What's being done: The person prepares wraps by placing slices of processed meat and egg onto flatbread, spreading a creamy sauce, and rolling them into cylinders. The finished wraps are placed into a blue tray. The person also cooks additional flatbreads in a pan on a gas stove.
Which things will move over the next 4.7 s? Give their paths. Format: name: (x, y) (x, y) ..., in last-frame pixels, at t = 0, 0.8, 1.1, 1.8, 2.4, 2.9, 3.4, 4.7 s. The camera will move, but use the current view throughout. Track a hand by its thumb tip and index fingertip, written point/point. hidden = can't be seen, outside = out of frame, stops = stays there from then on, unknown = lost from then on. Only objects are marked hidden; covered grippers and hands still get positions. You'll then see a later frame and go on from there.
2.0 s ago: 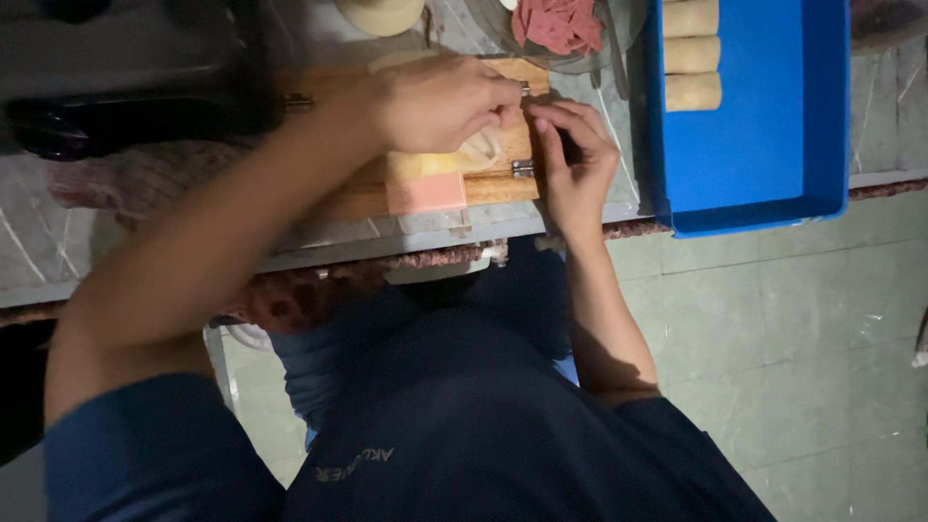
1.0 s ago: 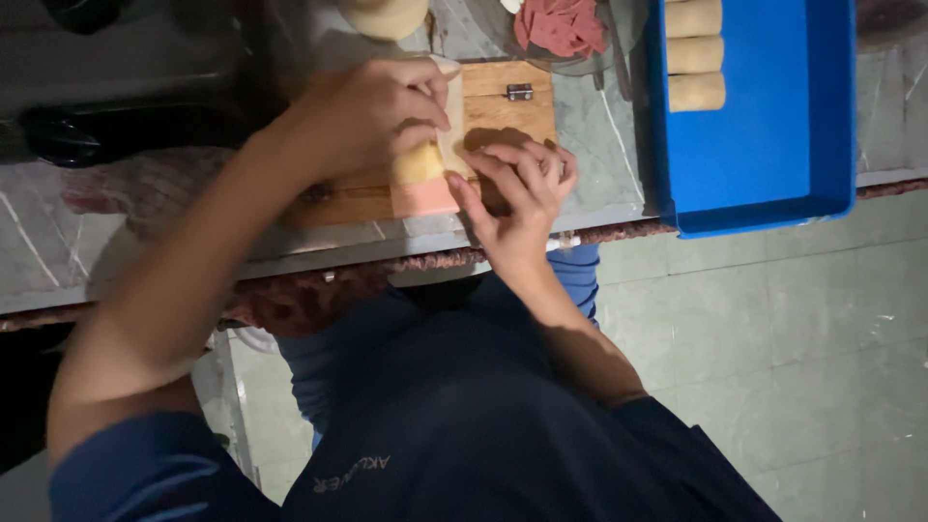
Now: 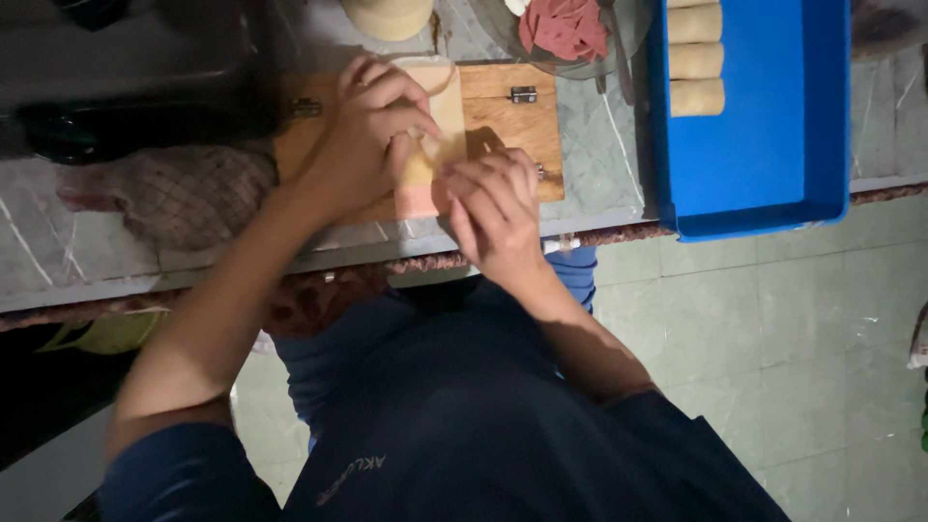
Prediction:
pale filled flatbread wrap: (434, 128) (437, 126) (433, 127) (426, 138) (425, 114) (425, 90) (429, 95) (447, 87)
left hand: (403, 130)/(427, 141) (399, 139)/(432, 144) (398, 158)/(428, 124) (424, 181)/(425, 114) (413, 122)/(409, 112) (423, 157)/(423, 122) (412, 116)/(409, 53) (423, 100)/(407, 28)
right hand: (448, 197)/(445, 173) (498, 119)/(464, 96) (485, 112)/(465, 72) (423, 180)/(447, 80) (445, 116)/(439, 81) (439, 158)/(434, 117) (447, 116)/(437, 76) (462, 109)/(467, 33)

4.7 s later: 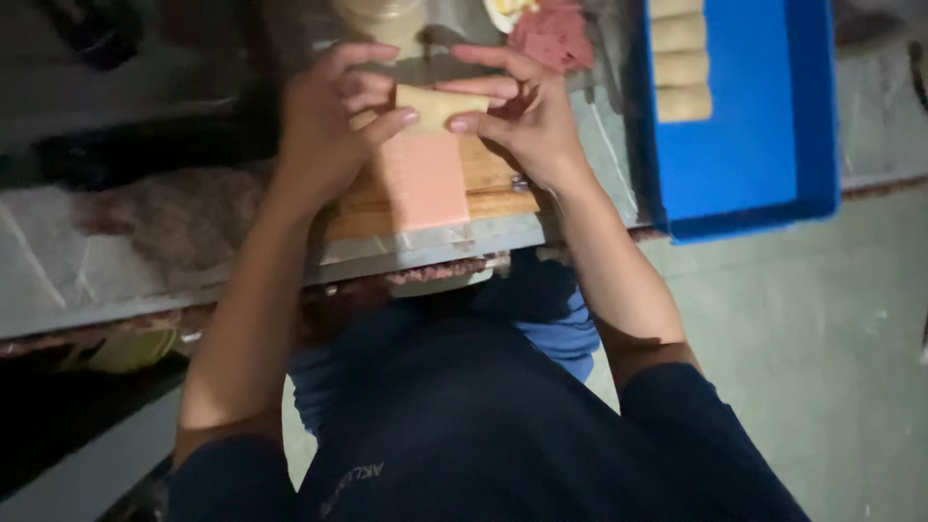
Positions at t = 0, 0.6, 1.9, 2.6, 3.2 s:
pale filled flatbread wrap: (441, 109) (729, 148) (696, 134) stops
black frying pan: (94, 29) hidden hidden outside (260, 135)
left hand: (418, 122)/(400, 56) (422, 172)/(418, 92) (332, 188)/(316, 124) outside (328, 278)/(340, 296)
right hand: (457, 129)/(458, 57) (744, 146)/(756, 116) (741, 158)/(744, 126) (616, 172)/(644, 130) (419, 222)/(406, 204)

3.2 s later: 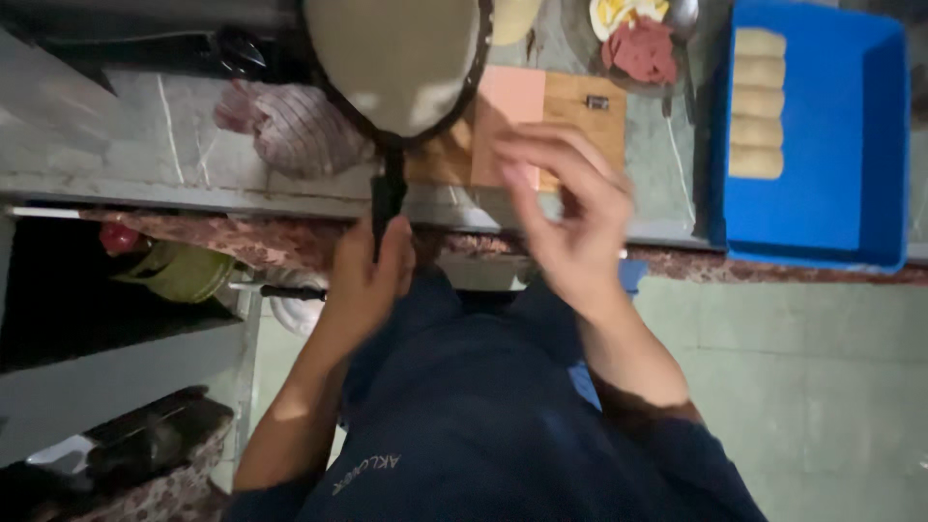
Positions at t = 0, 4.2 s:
black frying pan: (394, 65) outside
round thin flatbread: (394, 52) (562, 154)
left hand: (402, 219)/(405, 242) (543, 45)/(559, 70)
right hand: (507, 169)/(503, 146) outside

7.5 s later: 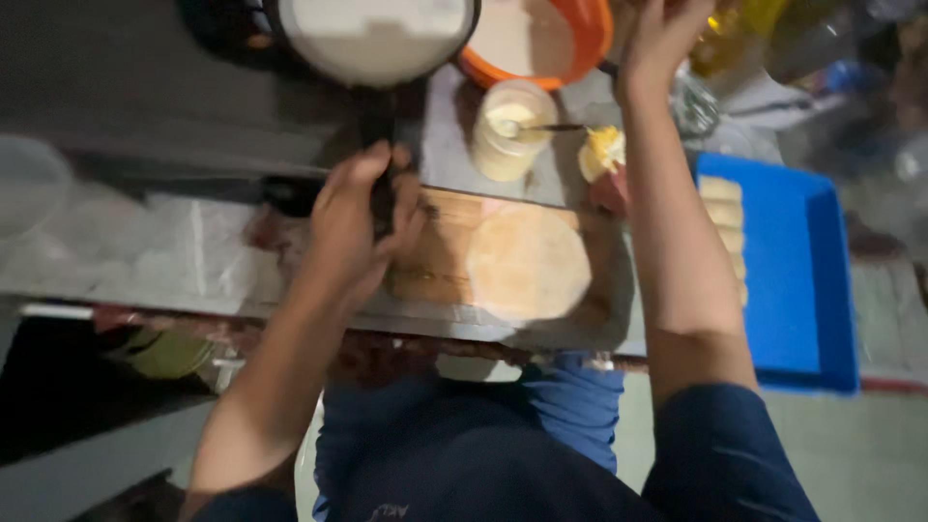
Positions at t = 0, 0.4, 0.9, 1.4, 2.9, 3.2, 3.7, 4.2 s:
black frying pan: (376, 23) (283, 8) (299, 40) (319, 141) stops
round thin flatbread: (528, 262) (528, 262) (528, 262) (512, 265) (485, 262) (485, 262) (489, 258) (496, 265)
batter ladle: (527, 68) (532, 69) (550, 76) hidden hidden hidden hidden hidden
left hand: (374, 150)/(400, 168) (328, 102)/(354, 114) (324, 97)/(377, 120) (479, 235)/(472, 219) (425, 260)/(439, 248) (433, 237)/(440, 221) (472, 213)/(469, 207) (464, 223)/(467, 216)

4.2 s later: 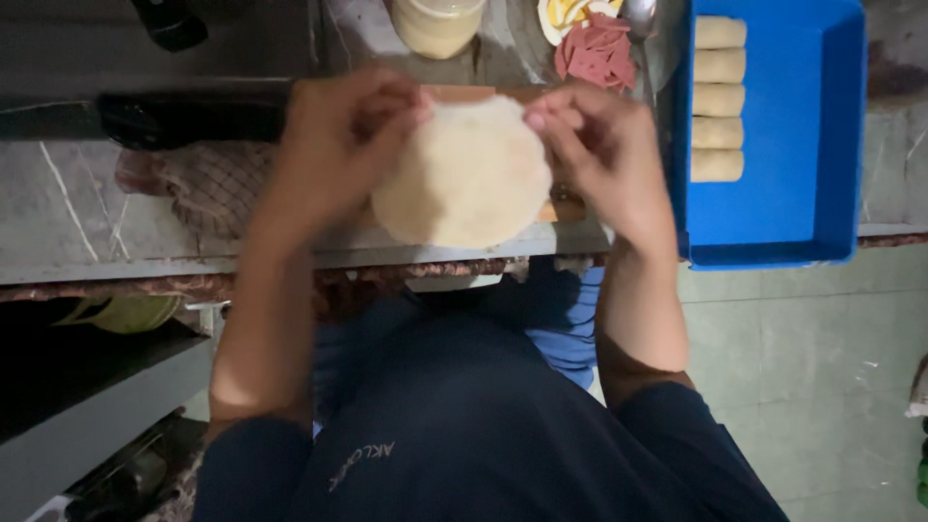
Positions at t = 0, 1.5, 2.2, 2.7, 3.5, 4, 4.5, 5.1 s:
silver metal spoon: (642, 36) (678, 20) (672, 30) (657, 35) (504, 181) (646, 36) outside hidden
pink processed meat slice: hidden hidden hidden (610, 29) (457, 172) (449, 179) (455, 172) (455, 172)
left hand: (413, 118)/(417, 107) (398, 161)/(382, 152) (369, 155)/(364, 148) (377, 161)/(371, 151) (451, 197)/(448, 165) (448, 192)/(450, 166) (447, 164)/(444, 144) (451, 159)/(450, 138)
right hand: (534, 118)/(532, 124) (745, 40)/(744, 21) (767, 19)/outside (742, 26)/(745, 18) (576, 208)/(589, 201) (737, 85)/(748, 74) outside outside

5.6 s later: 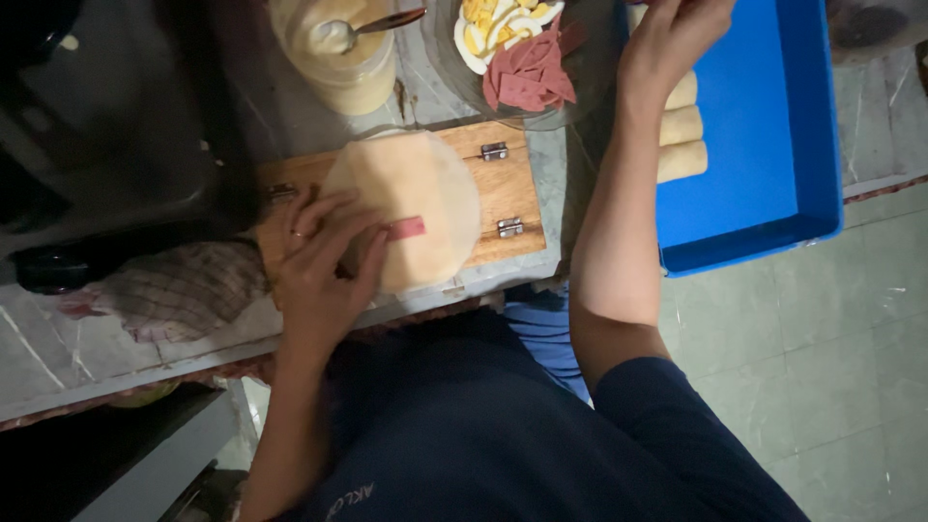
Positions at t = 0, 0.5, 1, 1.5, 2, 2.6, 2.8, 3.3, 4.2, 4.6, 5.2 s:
silver metal spoon: hidden (550, 9) (576, 4) (465, 145) (433, 236) (437, 237) (431, 238) (431, 243) (541, 42) (537, 35) (537, 35)
boiled egg slice: hidden hidden (548, 10) (427, 165) (386, 224) (383, 224) (384, 224) (388, 237) (398, 230) stops
plastic jar of creamy sauce: (339, 52) (339, 52) (339, 52) (339, 52) (339, 52) (339, 52) (339, 52) (339, 52) (339, 52) (337, 17) (382, 66)
sauce-coated metal spoon: (355, 30) (355, 30) (355, 30) hidden hidden hidden hidden hidden hidden (361, 10) (418, 95)
left hand: (384, 236)/(376, 216) (382, 234)/(377, 216) (365, 234)/(360, 216) (331, 235)/(335, 208) (376, 247)/(367, 226) (382, 246)/(366, 237) (380, 248)/(363, 212) (386, 249)/(376, 235) (348, 178)/(293, 121) (384, 60)/outside (397, 118)/(344, 11)
right hand: outside outside outside (572, 100)/(590, 74) (486, 285)/(507, 283) (490, 298)/(499, 305) (478, 302)/(487, 308) (503, 313)/(501, 311) (578, 89)/(575, 79) (360, 0)/outside (458, 101)/(439, 93)

